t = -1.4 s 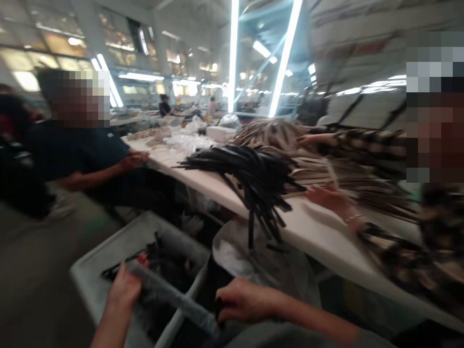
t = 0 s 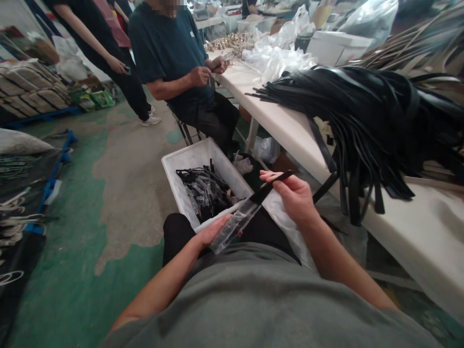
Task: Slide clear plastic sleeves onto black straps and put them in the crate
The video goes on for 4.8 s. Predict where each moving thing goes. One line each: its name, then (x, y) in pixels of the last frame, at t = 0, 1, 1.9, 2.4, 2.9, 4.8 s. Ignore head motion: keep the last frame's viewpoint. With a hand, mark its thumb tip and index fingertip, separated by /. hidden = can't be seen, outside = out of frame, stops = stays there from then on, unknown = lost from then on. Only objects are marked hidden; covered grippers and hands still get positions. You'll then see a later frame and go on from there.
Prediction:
black strap: (250, 205) (212, 162) hidden hidden hidden hidden
clear plastic sleeve: hidden hidden (284, 213) (273, 206) (257, 213) hidden
left hand: (232, 219)/(241, 225) (191, 174)/(185, 170) (246, 224)/(245, 223) (278, 237)/(279, 245) (240, 238)/(240, 246) unknown
right hand: (273, 181)/(266, 180) (256, 232)/(250, 223) (292, 223)/(289, 229) (272, 196)/(268, 201) (276, 192)/(274, 196) (276, 210)/(265, 202)

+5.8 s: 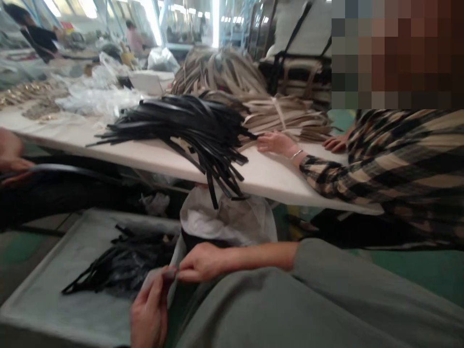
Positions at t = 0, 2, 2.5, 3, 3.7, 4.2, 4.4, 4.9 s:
clear plastic sleeve: (161, 275) hidden hidden hidden (179, 207) (136, 254) (153, 277) (111, 319)
bunch of black straps: hidden (191, 114) (190, 112) (196, 108) (213, 210) (196, 260) (186, 281) (179, 255)
right hand: (179, 286)/(185, 286) (185, 126)/(189, 121) (185, 121)/(190, 116) (196, 110)/(200, 110) (223, 217)/(223, 217) (238, 258)/(237, 258) (187, 245)/(181, 247) (139, 243)/(141, 244)

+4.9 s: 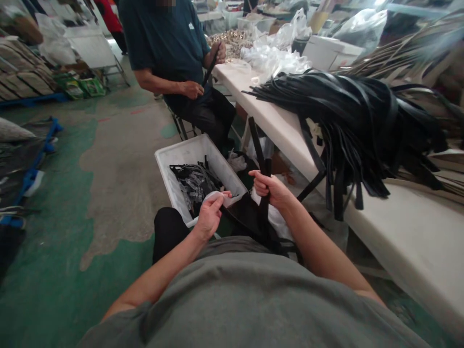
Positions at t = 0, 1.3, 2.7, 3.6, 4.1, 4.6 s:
clear plastic sleeve: (215, 197) (206, 189) (208, 183) (203, 210) (212, 203) (221, 196)
bunch of black straps: (264, 205) (243, 205) (229, 194) (231, 204) (230, 206) (228, 208)
left hand: (225, 197)/(226, 197) (212, 186)/(212, 189) (230, 197)/(225, 202) (230, 203)/(226, 206) unknown
right hand: (251, 175)/(247, 177) (253, 208)/(263, 220) (240, 203)/(234, 188) (244, 213)/(234, 195) unknown

